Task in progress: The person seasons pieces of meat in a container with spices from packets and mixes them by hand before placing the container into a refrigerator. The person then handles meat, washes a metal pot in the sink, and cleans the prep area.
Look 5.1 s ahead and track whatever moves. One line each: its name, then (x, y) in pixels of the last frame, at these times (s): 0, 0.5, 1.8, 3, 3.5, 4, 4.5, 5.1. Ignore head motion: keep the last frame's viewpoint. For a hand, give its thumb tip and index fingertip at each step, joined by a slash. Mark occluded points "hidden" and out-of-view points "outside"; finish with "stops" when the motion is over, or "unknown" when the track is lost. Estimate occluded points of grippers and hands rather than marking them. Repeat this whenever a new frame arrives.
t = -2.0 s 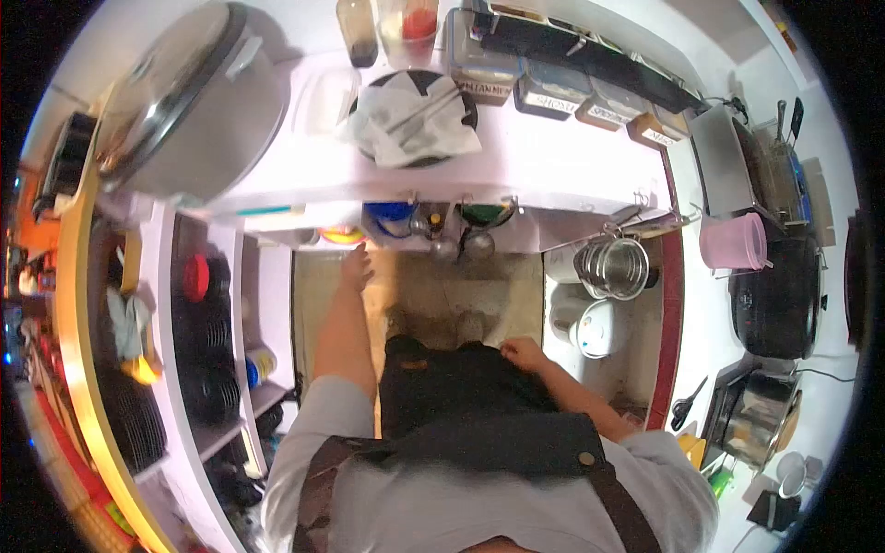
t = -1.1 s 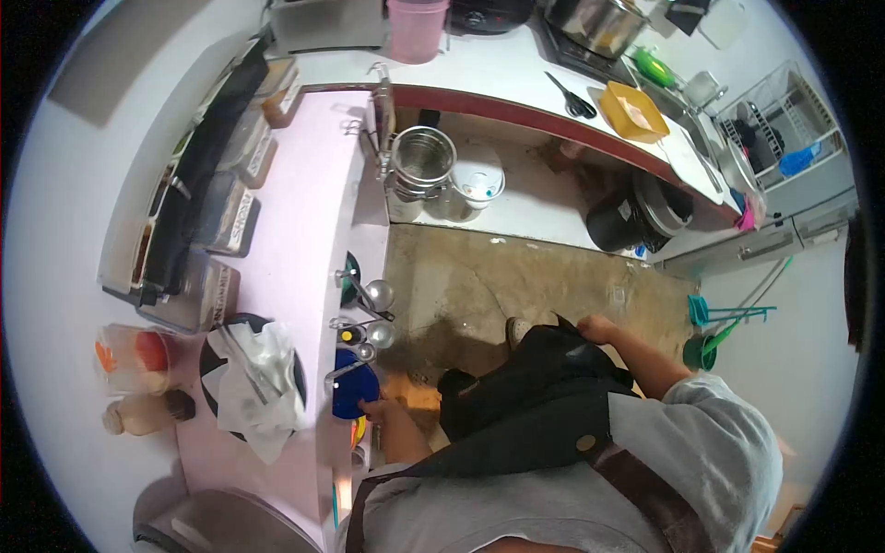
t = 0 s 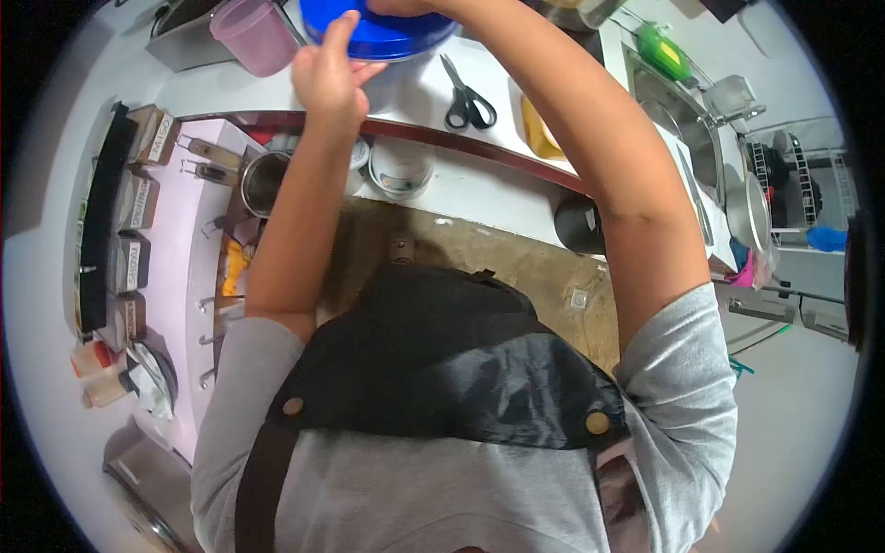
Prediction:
clear plastic tub: (387, 62) (381, 58) (358, 47) (338, 29) (329, 22) (325, 38) (353, 56) (352, 21)
round blue lid: (379, 24) (380, 14) (354, 17) (341, 25) outside (410, 24) (395, 36) (395, 36)
left hand: (350, 17)/(345, 35) (397, 76)/(339, 22) (347, 51)/(305, 3) (356, 48)/(260, 19) (251, 46)/(242, 33) (272, 78)/(265, 68) (297, 91)/(276, 80) (297, 39)/(285, 39)
right hand: outside outside (303, 34)/outside (266, 5)/(315, 3) outside (373, 36)/(376, 34) (339, 7)/(339, 7) (336, 4)/(334, 1)

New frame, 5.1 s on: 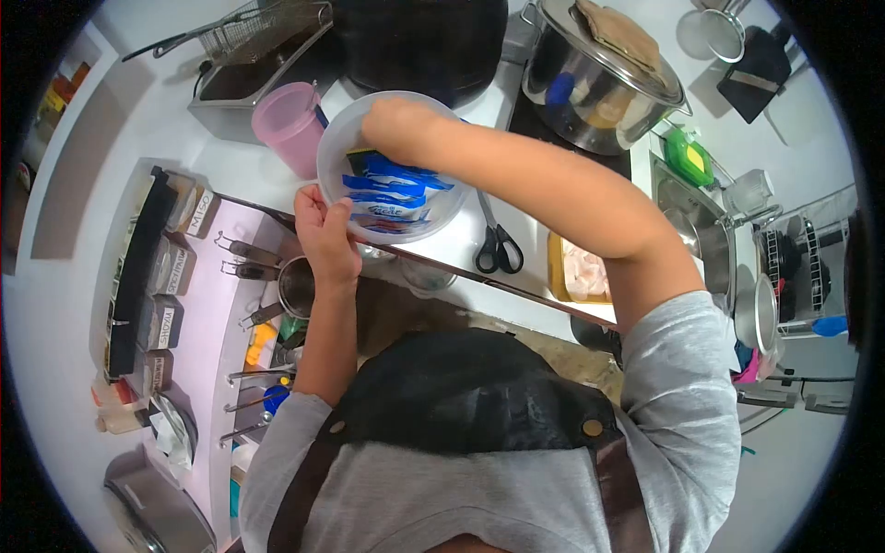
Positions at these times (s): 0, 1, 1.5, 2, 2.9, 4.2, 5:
clear plastic tub: (396, 173) (377, 147) stops
white salt packet: hidden (525, 175) (648, 286) (644, 254) (641, 243) (675, 293) (688, 264)
left hand: (342, 197)/(330, 191) (538, 208)/(523, 178) (654, 323)/(654, 289) (536, 294)/(534, 281) (520, 277)/(520, 267) (537, 276)/(536, 269) (530, 272)/(529, 264)
right hand: (380, 143)/(378, 136) (596, 143)/(570, 151) (669, 304)/(655, 275) (655, 270)/(673, 266) (648, 257)/(668, 257) (684, 310)/(700, 306) (697, 280)/(711, 281)

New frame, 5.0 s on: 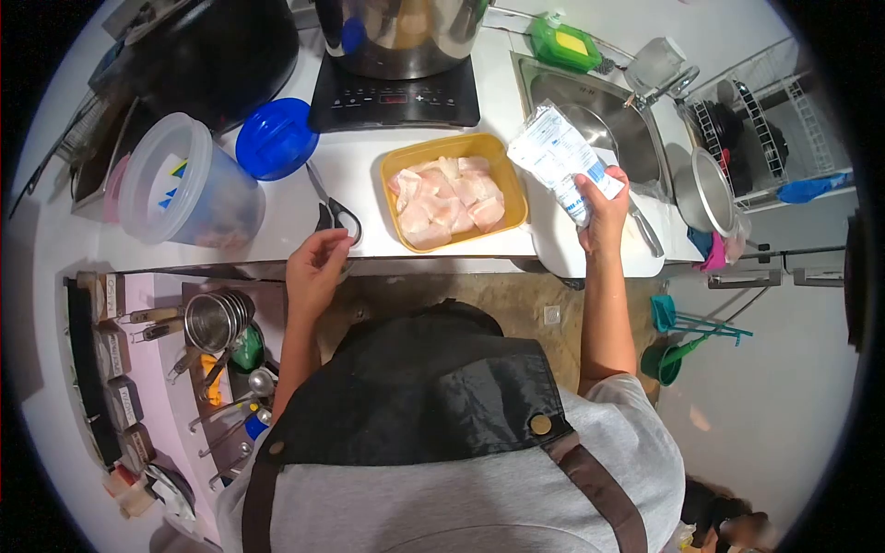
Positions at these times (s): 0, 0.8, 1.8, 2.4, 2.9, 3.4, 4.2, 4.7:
white salt packet: (563, 160) (540, 161) (568, 203) (514, 160) (529, 161) (495, 157) (569, 194) (547, 214)
left hand: (347, 243)/(347, 234) (339, 252)/(338, 242) (343, 248)/(344, 238) (322, 256)/(321, 245) (304, 261)/(304, 250) (297, 260)/(297, 248) (305, 254)/(307, 242) (308, 252)/(309, 240)
right hand: (580, 177)/(606, 171) (557, 176)/(585, 166) (585, 224)/(615, 214) (533, 179)/(569, 168) (545, 181)/(579, 176) (513, 174)/(551, 165) (581, 211)/(615, 212) (567, 238)/(603, 229)

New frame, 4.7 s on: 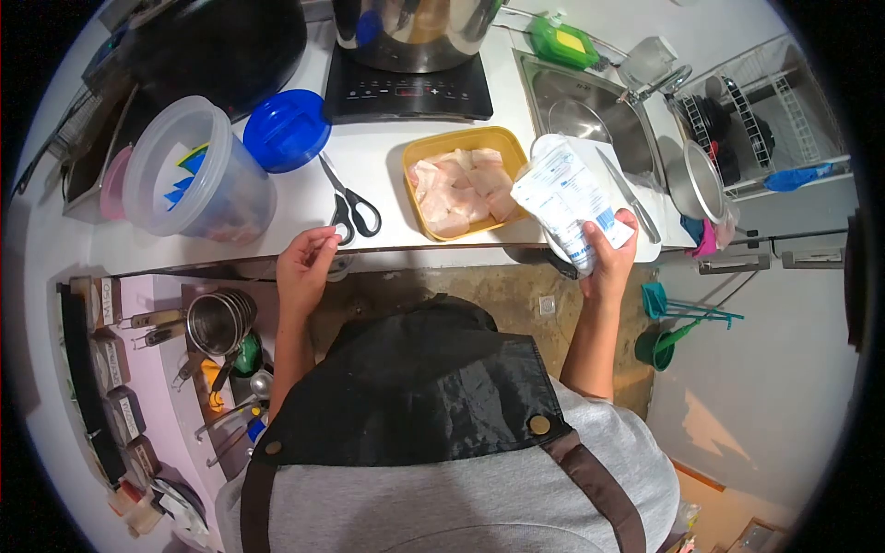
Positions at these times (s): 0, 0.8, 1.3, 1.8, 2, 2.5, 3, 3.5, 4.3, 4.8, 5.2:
white salt packet: (568, 202) (561, 178) (279, 100) (158, 98) (178, 99) (173, 126) (177, 141) (180, 153) stops
small blue and white seasoning sachet: hidden hidden hidden hidden hidden hidden hidden hidden (288, 303) (293, 280) (299, 241)
small blue and white seasoning sachet: hidden hidden hidden hidden hidden hidden hidden hidden (316, 342) (302, 344) (125, 196)
left hand: (332, 242)/(331, 230) (337, 247)/(336, 231) (173, 33)/(199, 26) (89, 84)/(91, 81) (115, 120)/(114, 121) (208, 196)/(210, 187) (92, 215)/(101, 201) (142, 290)/(147, 284) (284, 296)/(296, 293) (262, 324)/(275, 329) (77, 233)/(87, 213)
right hand: (588, 223)/(618, 215) (583, 195)/(582, 183) (281, 86)/(214, 121) (100, 98)/(109, 90) (117, 83)/(128, 73) (149, 114)/(139, 115) (190, 226)/(194, 228) (178, 211)/(182, 204) (279, 266)/(282, 256) (293, 243)/(295, 247) (276, 216)/(287, 210)

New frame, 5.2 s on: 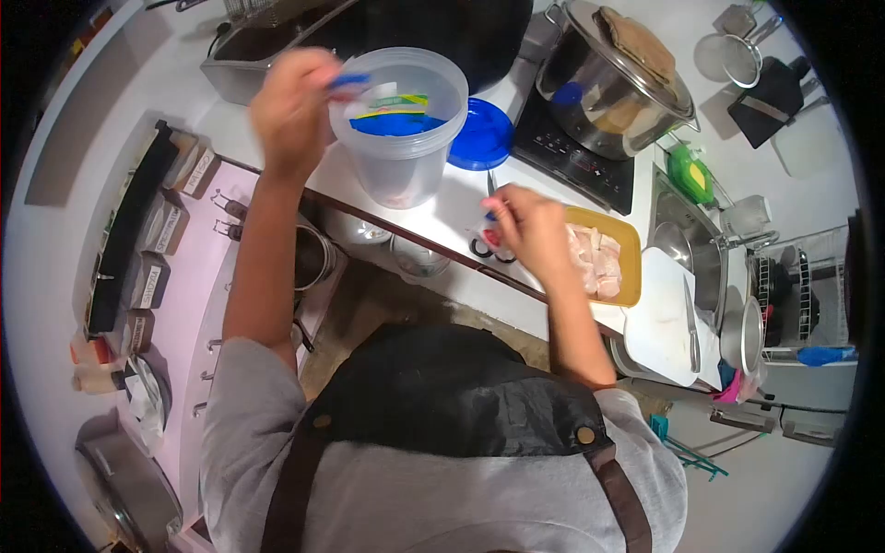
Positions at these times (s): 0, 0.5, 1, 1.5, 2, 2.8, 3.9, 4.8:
small blue and white seasoning sachet: (495, 235) (462, 290) (454, 269) (445, 253) (474, 244) (450, 247) (600, 239) (610, 249)
small blue and white seasoning sachet: (350, 88) (397, 131) (397, 131) (397, 131) (397, 131) (397, 131) hidden hidden
black-handled scissors: (491, 221) (491, 221) (488, 218) (497, 278) (503, 269) (513, 212) (524, 230) (524, 230)
left hand: (327, 73)/(335, 67) (462, 287)/(475, 271) (459, 269)/(469, 262) (452, 252)/(461, 253) (480, 247)/(476, 256) (469, 248)/(475, 253) (469, 248)/(471, 232) (492, 250)/(492, 234)
right hand: (490, 204)/(497, 206) (456, 258)/(460, 258) (496, 240)/(505, 220) (498, 333)/(515, 262) (490, 308)/(514, 267) (514, 236)/(518, 215) (605, 244)/(605, 238) (616, 253)/(618, 244)

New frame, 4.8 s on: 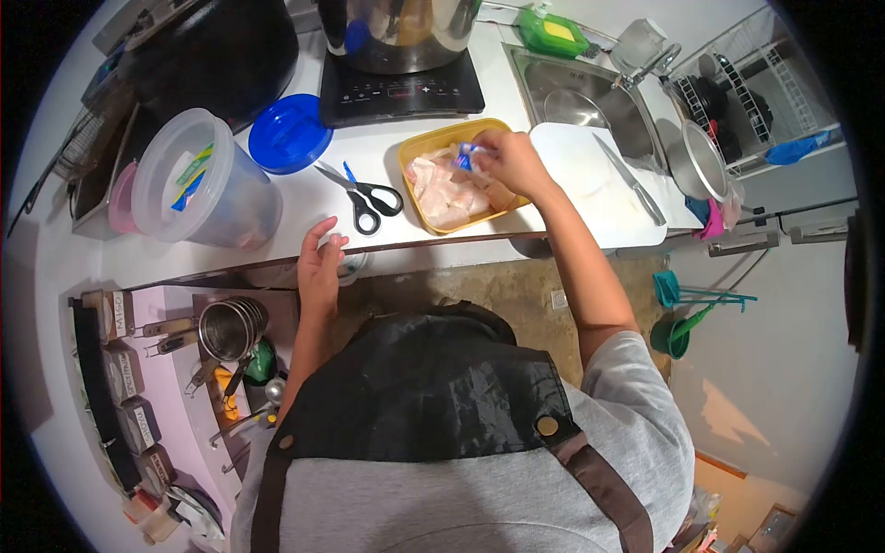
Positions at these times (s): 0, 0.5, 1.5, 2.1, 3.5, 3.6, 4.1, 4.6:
small blue and white seasoning sachet: (469, 158) (453, 181) (481, 174) (515, 168) (475, 158) (474, 143) (479, 158) hidden
left hand: (335, 239)/(333, 221) (334, 245)/(332, 228) (349, 246)/(344, 228) (337, 248)/(331, 230) (343, 256)/(334, 236) (341, 258)/(331, 238) (326, 268)/(319, 249) (342, 165)/(334, 162)
right hand: (477, 159)/(475, 148) (463, 180)/(458, 164) (489, 178)/(486, 161) (520, 183)/(519, 164) (484, 154)/(478, 147) (485, 150)/(471, 141) (483, 155)/(483, 145) (475, 149)/(481, 140)

